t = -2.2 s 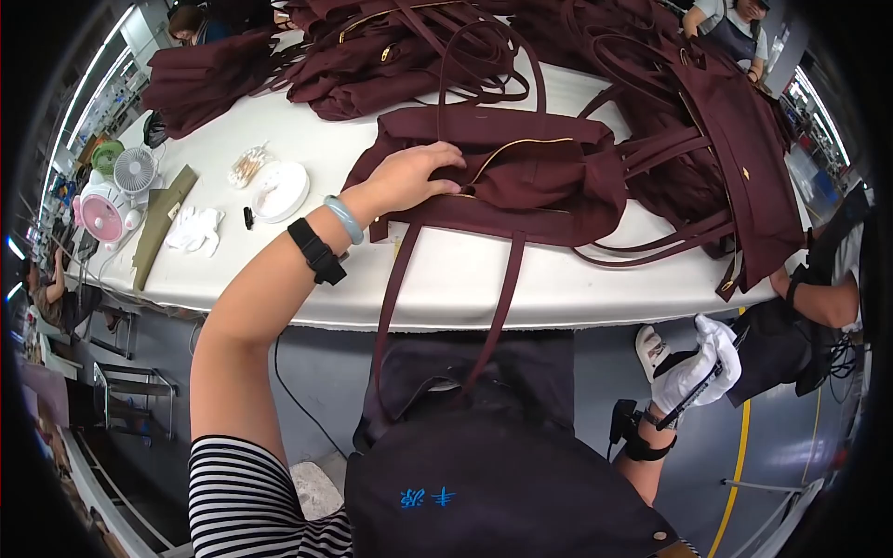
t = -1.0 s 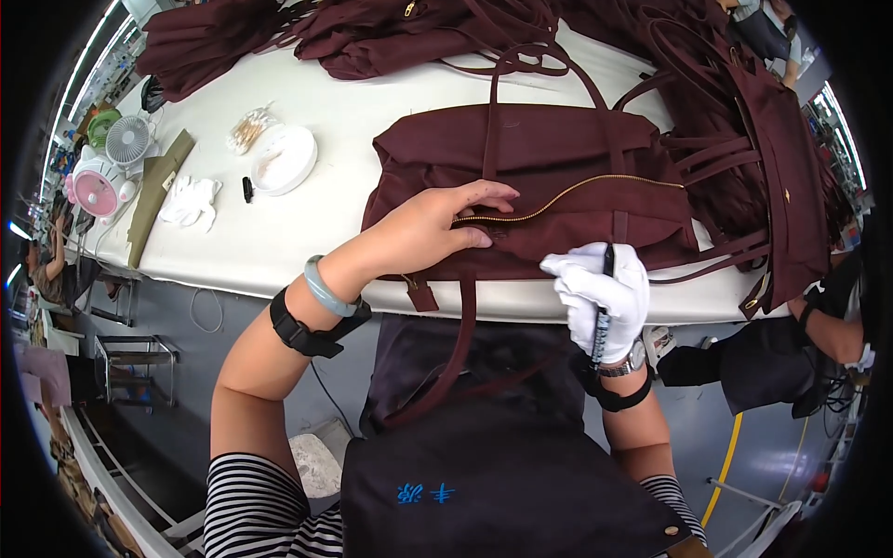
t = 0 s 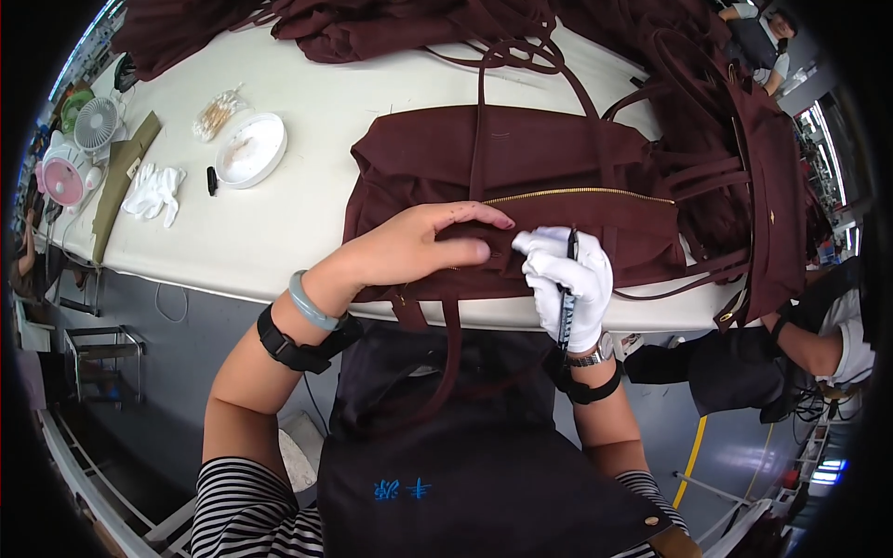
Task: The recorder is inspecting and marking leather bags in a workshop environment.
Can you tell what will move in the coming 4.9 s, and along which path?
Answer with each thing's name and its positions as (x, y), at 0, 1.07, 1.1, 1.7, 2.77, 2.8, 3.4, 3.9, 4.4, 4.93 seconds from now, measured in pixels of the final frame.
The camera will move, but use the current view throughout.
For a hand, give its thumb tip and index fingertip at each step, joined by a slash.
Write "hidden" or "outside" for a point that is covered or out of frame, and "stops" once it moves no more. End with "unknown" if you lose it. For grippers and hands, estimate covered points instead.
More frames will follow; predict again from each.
burgundy tote bag: (516, 198) (506, 194) (506, 194) (504, 195) (536, 196) (536, 196) (520, 198) (497, 202) stops
black marker pen: (568, 293) (542, 289) (550, 291) (540, 291) (656, 329) (656, 331) (643, 307) (611, 304) (621, 310) (657, 261)
left hand: (480, 257)/(506, 230) (496, 248)/(499, 232) (496, 248)/(499, 232) (493, 255)/(499, 242) (552, 282)/(589, 234) (568, 279)/(605, 227) (576, 247)/(582, 232) (561, 264)/(556, 254) stops
right hand: (525, 269)/(530, 260) (507, 276)/(505, 260) (507, 277)/(506, 260) (507, 278)/(508, 266) (630, 292)/(648, 295) (630, 292)/(648, 295) (611, 279)/(625, 269) (590, 288)/(585, 277) (591, 296)/(592, 283) (619, 243)/(616, 238)

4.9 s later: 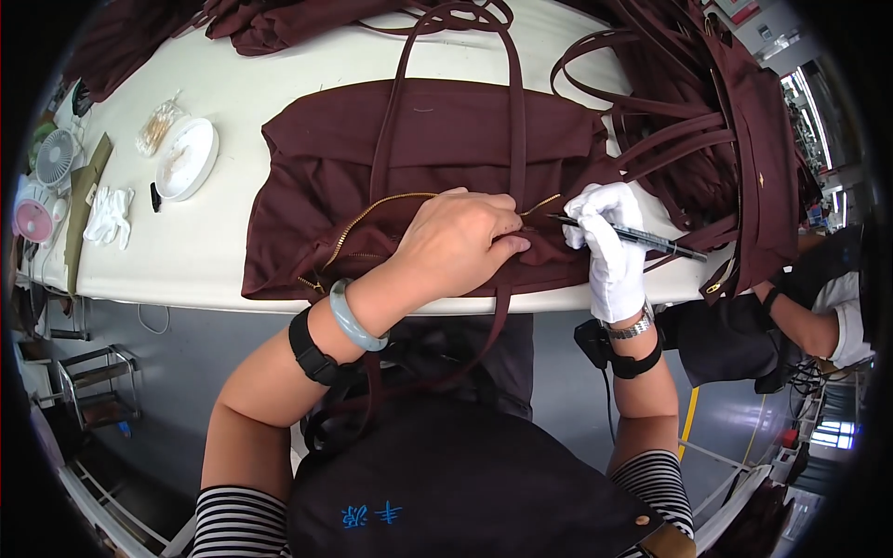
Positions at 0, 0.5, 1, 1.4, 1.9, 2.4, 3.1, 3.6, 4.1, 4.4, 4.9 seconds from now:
black marker pen: (628, 234) (618, 240) (622, 236) (620, 243) (619, 244) (629, 254) (580, 284) (601, 287) (591, 287) (577, 280) (549, 311)
right hand: (580, 215)/(577, 208) (556, 219)/(560, 219) (560, 216)/(563, 216) (553, 221)/(559, 219) (558, 218)/(564, 218) (567, 229)/(561, 221) (535, 270)/(531, 256) (549, 266)/(549, 247) (544, 263)/(540, 243) (535, 261)/(530, 241) (514, 278)/(511, 254)

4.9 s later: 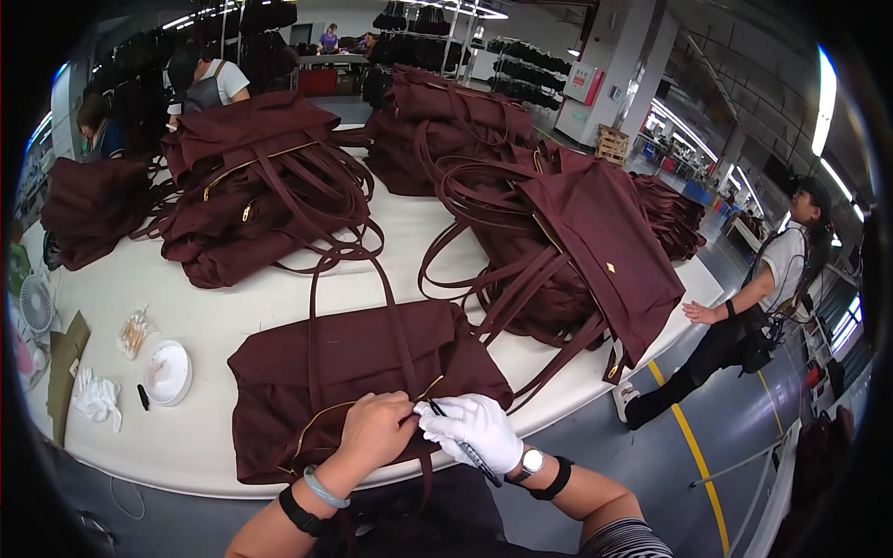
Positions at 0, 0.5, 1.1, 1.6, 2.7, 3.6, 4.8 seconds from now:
burgundy tote bag: (360, 384) (363, 388) (351, 395) (337, 385) stops
black marker pen: (467, 449) (500, 433) (473, 466) (393, 424) (412, 377) (451, 434) (402, 466)
left hand: (416, 420)/(408, 418) (438, 413)/(424, 412) (356, 402)/(352, 392) (317, 452)/(313, 432) (322, 462)/(306, 429) (339, 439)/(327, 416) (334, 440)/(327, 411)
right hand: (435, 436)/(422, 420) (466, 408)/(459, 402) (435, 455)/(436, 447) (382, 416)/(371, 416) (392, 363)/(394, 354) (402, 416)/(423, 412) (371, 464)/(366, 457)

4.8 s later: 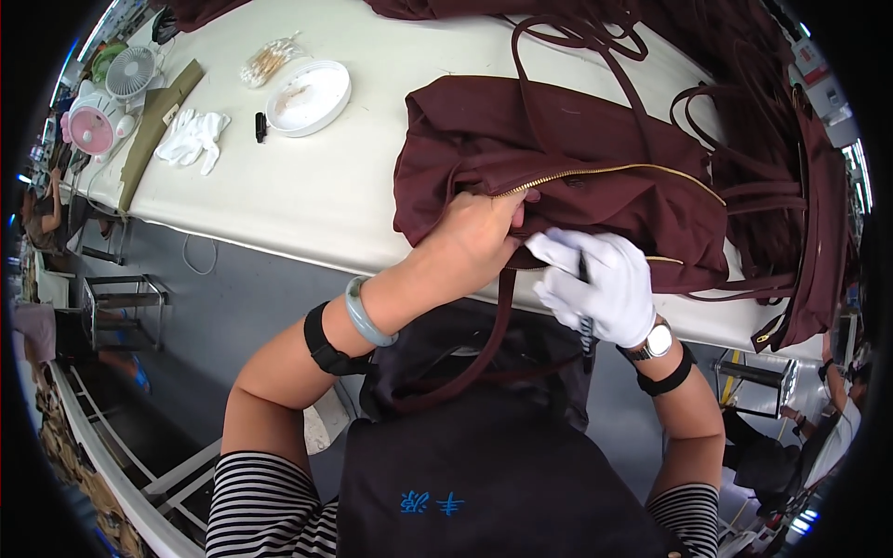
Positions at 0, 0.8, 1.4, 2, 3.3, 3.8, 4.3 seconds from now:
burgundy tote bag: (561, 179) (564, 181) (560, 182) (557, 180) (590, 191) (598, 212) (581, 209)
black marker pen: (585, 310) (604, 341) (577, 342) (567, 342) (668, 335) (658, 346) (642, 352)
left hand: (511, 237)/(530, 200) (510, 246)/(517, 217) (506, 252)/(525, 227) (508, 252)/(529, 228) (602, 273)/(604, 248) (582, 320)/(591, 313) (602, 295)/(602, 257)
right hand: (545, 288)/(553, 279) (545, 314)/(536, 294) (517, 294)/(516, 282) (512, 287)/(512, 279) (641, 292)/(667, 297) (627, 308)/(655, 310) (621, 313)/(642, 319)

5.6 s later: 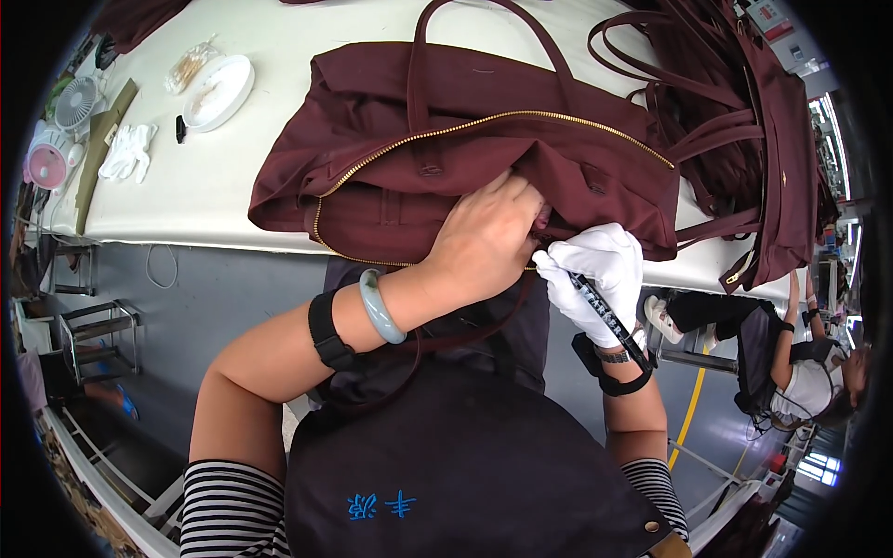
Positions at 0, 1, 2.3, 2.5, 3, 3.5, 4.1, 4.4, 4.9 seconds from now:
burgundy tote bag: (467, 151) (470, 151) (484, 168) (469, 170) hidden hidden outside stops
black marker pen: (600, 307) (594, 302) (750, 369) (763, 375) (728, 391) (649, 305) (612, 269) (631, 297) (678, 395)
left hand: (523, 237)/(531, 209) (524, 232)/(530, 204) (410, 292)/(468, 231) (410, 268)/(469, 248) unknown
right hand: (528, 262)/(547, 254) (551, 280)/(550, 268) (774, 358)/(790, 345) (773, 345)/(788, 329) (767, 357)/(777, 340) (622, 275)/(616, 264) (576, 235)/(597, 223) (601, 259)/(629, 252) (680, 357)/(690, 354)

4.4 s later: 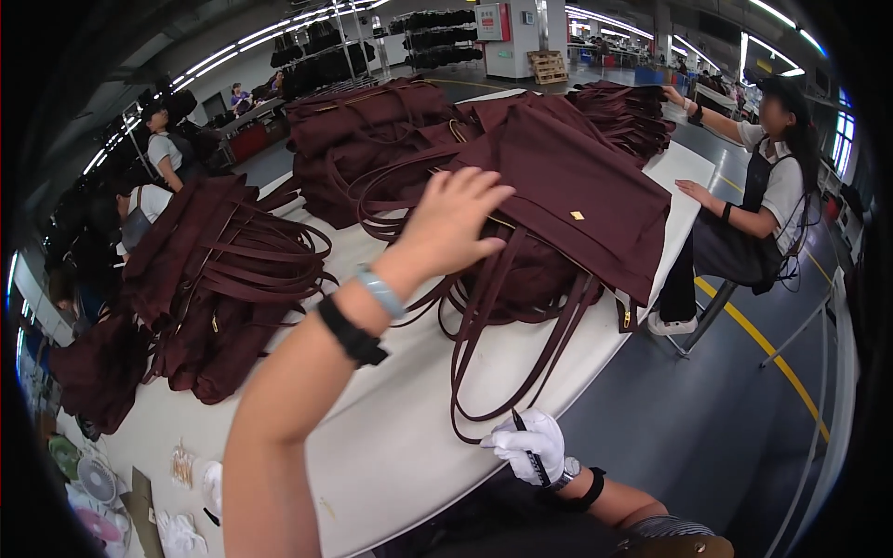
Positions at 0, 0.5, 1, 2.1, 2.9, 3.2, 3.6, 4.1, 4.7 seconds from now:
burgundy tote bag: (575, 195) (549, 190) (565, 193) (324, 441) (331, 442) (348, 455) (338, 444) (347, 435) (361, 432)
black marker pen: (532, 451) (639, 452) hidden (631, 498) (675, 461) (701, 452) (727, 435) (574, 450) (466, 481)
left hand: (497, 242)/(507, 187) (471, 184)/(437, 154) (479, 156)/(471, 149) (351, 481)/(366, 465) (349, 453)/(351, 438) (446, 529)/(449, 517) (256, 397)/(258, 393) (346, 484)/(354, 449) (364, 486)/(361, 454)
right hand: (496, 447)/(497, 439) (613, 433)/(617, 426) (690, 425)/(683, 404) (618, 462)/(619, 441) (668, 408)/(674, 392) (705, 395)/(712, 372) (735, 393)/(741, 355) (543, 429)/(542, 430) (427, 477)/(410, 473)

